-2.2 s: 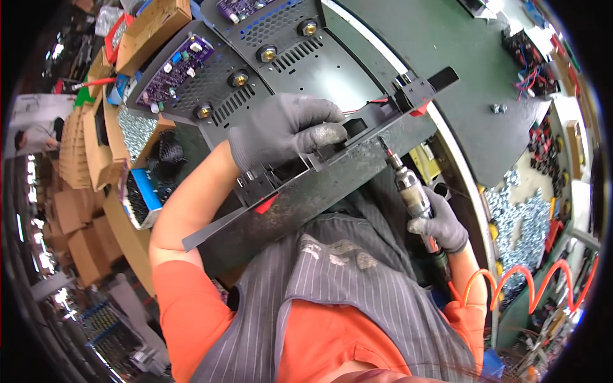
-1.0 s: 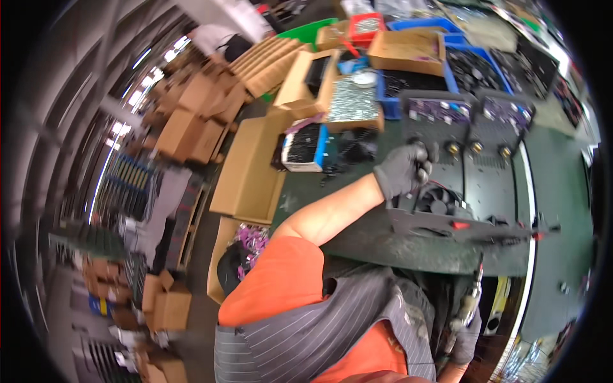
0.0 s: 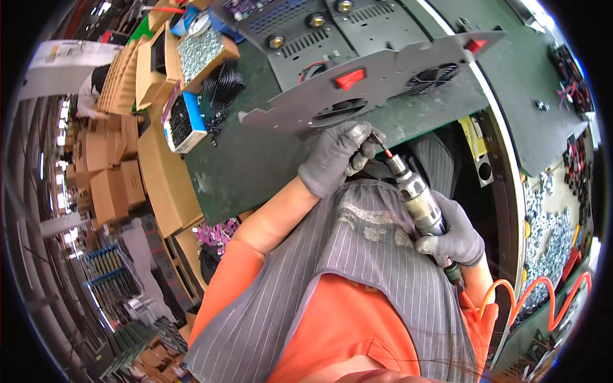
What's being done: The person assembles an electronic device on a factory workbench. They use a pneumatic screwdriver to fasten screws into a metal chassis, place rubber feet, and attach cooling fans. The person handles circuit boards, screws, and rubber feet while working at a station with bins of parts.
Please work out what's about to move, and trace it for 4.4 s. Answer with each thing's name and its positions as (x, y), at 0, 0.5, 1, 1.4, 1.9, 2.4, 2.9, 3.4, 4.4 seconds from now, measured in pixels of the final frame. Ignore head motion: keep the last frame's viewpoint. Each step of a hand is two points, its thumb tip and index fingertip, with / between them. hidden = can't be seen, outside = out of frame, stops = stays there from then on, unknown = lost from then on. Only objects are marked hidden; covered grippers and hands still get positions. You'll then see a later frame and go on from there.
pneumatic screwdriver: (420, 204) (429, 204) (441, 180) (435, 173) (436, 169) (442, 166) (441, 186) (436, 190) (430, 180)
left hand: (364, 123)/(379, 141) (392, 118)/(398, 132) (426, 91)/(427, 46) (413, 65)/(371, 45) (411, 61)/(366, 43) (385, 70)/(366, 47) (416, 161)/(418, 152) (371, 127)/(385, 128) (408, 182)/(410, 151)
right hand: (417, 251)/(414, 210) (422, 243)/(418, 196) (435, 218)/(429, 176) (429, 211)/(425, 166) (429, 209)/(424, 163) (436, 207)/(423, 158) (440, 210)/(433, 178) (432, 215)/(427, 182) (420, 210)/(421, 176)

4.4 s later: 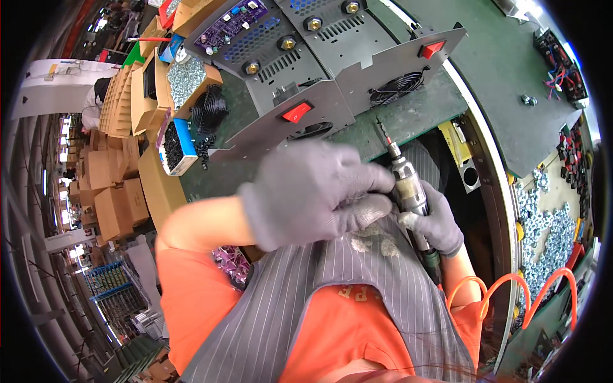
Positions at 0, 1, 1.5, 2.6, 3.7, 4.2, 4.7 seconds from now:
pneumatic screwdriver: (409, 191) (404, 177) (409, 195) (404, 216) (442, 157) (422, 184) (396, 215)
left hand: (371, 200)/(373, 169) (374, 74)/(345, 66) (362, 173)/(378, 173) (353, 137)/(365, 148) (394, 74)/(383, 59) (354, 169)/(370, 164) (327, 141)/(348, 151)
right hand: (398, 222)/(401, 188) (394, 203)/(395, 173) (400, 229)/(403, 190) (398, 255)/(396, 218) (432, 181)/(434, 152) (412, 206)/(416, 180) (389, 254)/(391, 213)

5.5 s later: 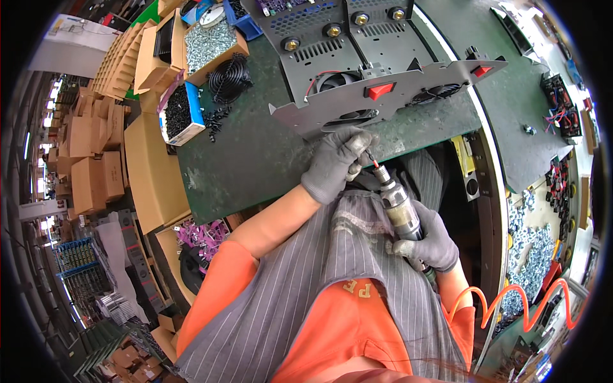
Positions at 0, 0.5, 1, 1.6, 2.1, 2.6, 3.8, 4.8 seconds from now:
pneumatic screwdriver: (402, 216) (429, 199) (437, 197) (452, 179) (460, 181) (472, 199) (408, 198) (438, 190)
gray metal chassis with red switch: (321, 75) (321, 75) (325, 53) (332, 54) (325, 57) (315, 63) (338, 68) (338, 68)
black cooling fan: (337, 83) (337, 83) (361, 85) (369, 97) (384, 107) (389, 123) (367, 107) (367, 107)
left hand: (363, 134)/(374, 145) (339, 142)/(324, 127) (348, 79)/(337, 70) (360, 107)/(347, 99) (386, 86)/(382, 103) (397, 93)/(383, 107) (305, 155)/(323, 150) (354, 224)/(355, 223)
right hand: (391, 252)/(392, 212) (426, 228)/(420, 198) (436, 230)/(429, 198) (447, 220)/(443, 183) (451, 220)/(450, 181) (462, 223)/(457, 185) (399, 236)/(405, 194) (440, 231)/(420, 175)

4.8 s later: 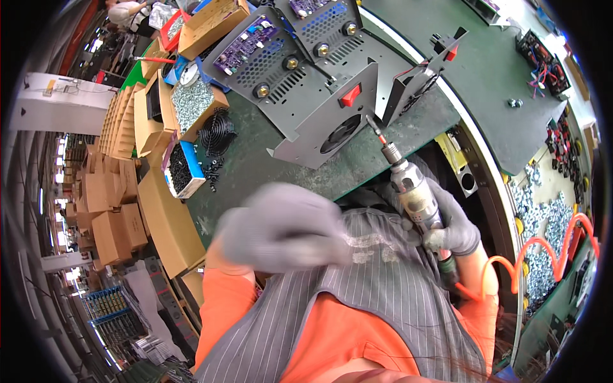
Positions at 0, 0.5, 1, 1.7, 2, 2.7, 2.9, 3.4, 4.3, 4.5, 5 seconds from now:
pneumatic screwdriver: (419, 200) (413, 186) (415, 180) (421, 179) (419, 181) (419, 187) (418, 187) (417, 197) (438, 196) (422, 199) (418, 221)
left hand: (317, 255)/(328, 251) (324, 120)/(328, 112) (335, 132)/(343, 115) (327, 113)/(338, 116) (330, 125)/(338, 116) (307, 110)/(318, 112) (276, 145)/(289, 152) (356, 117)/(386, 123) (406, 233)/(409, 215) (377, 227)/(376, 214) (229, 143)/(208, 125)
right hand: (424, 241)/(401, 188) (410, 225)/(399, 179) (412, 221)/(404, 170) (414, 222)/(406, 166) (414, 224)/(407, 168) (415, 228)/(407, 177) (415, 228)/(406, 177) (414, 237)/(405, 184) (441, 253)/(386, 177) (441, 256)/(383, 187) (428, 267)/(399, 201)

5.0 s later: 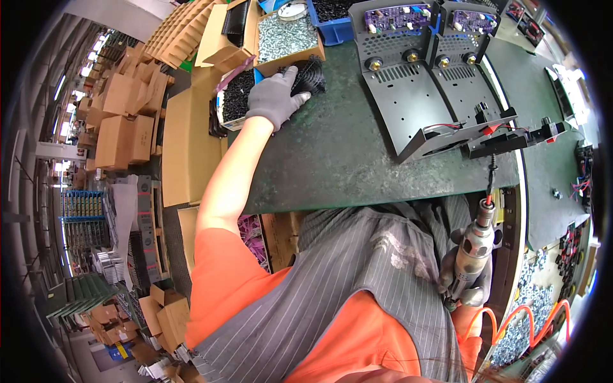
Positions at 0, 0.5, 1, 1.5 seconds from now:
pneumatic screwdriver: (473, 252) (448, 254) (455, 258) (482, 232)
black wire fan grille: (303, 77) (314, 149) (409, 189) (436, 171)
left hand: (306, 95)/(291, 68) (314, 146)/(321, 156) (404, 202)/(391, 199) (424, 193)/(410, 180)
right hand: (471, 295)/(460, 228) (439, 298)/(438, 245) (444, 292)/(446, 249) (475, 269)/(470, 229)

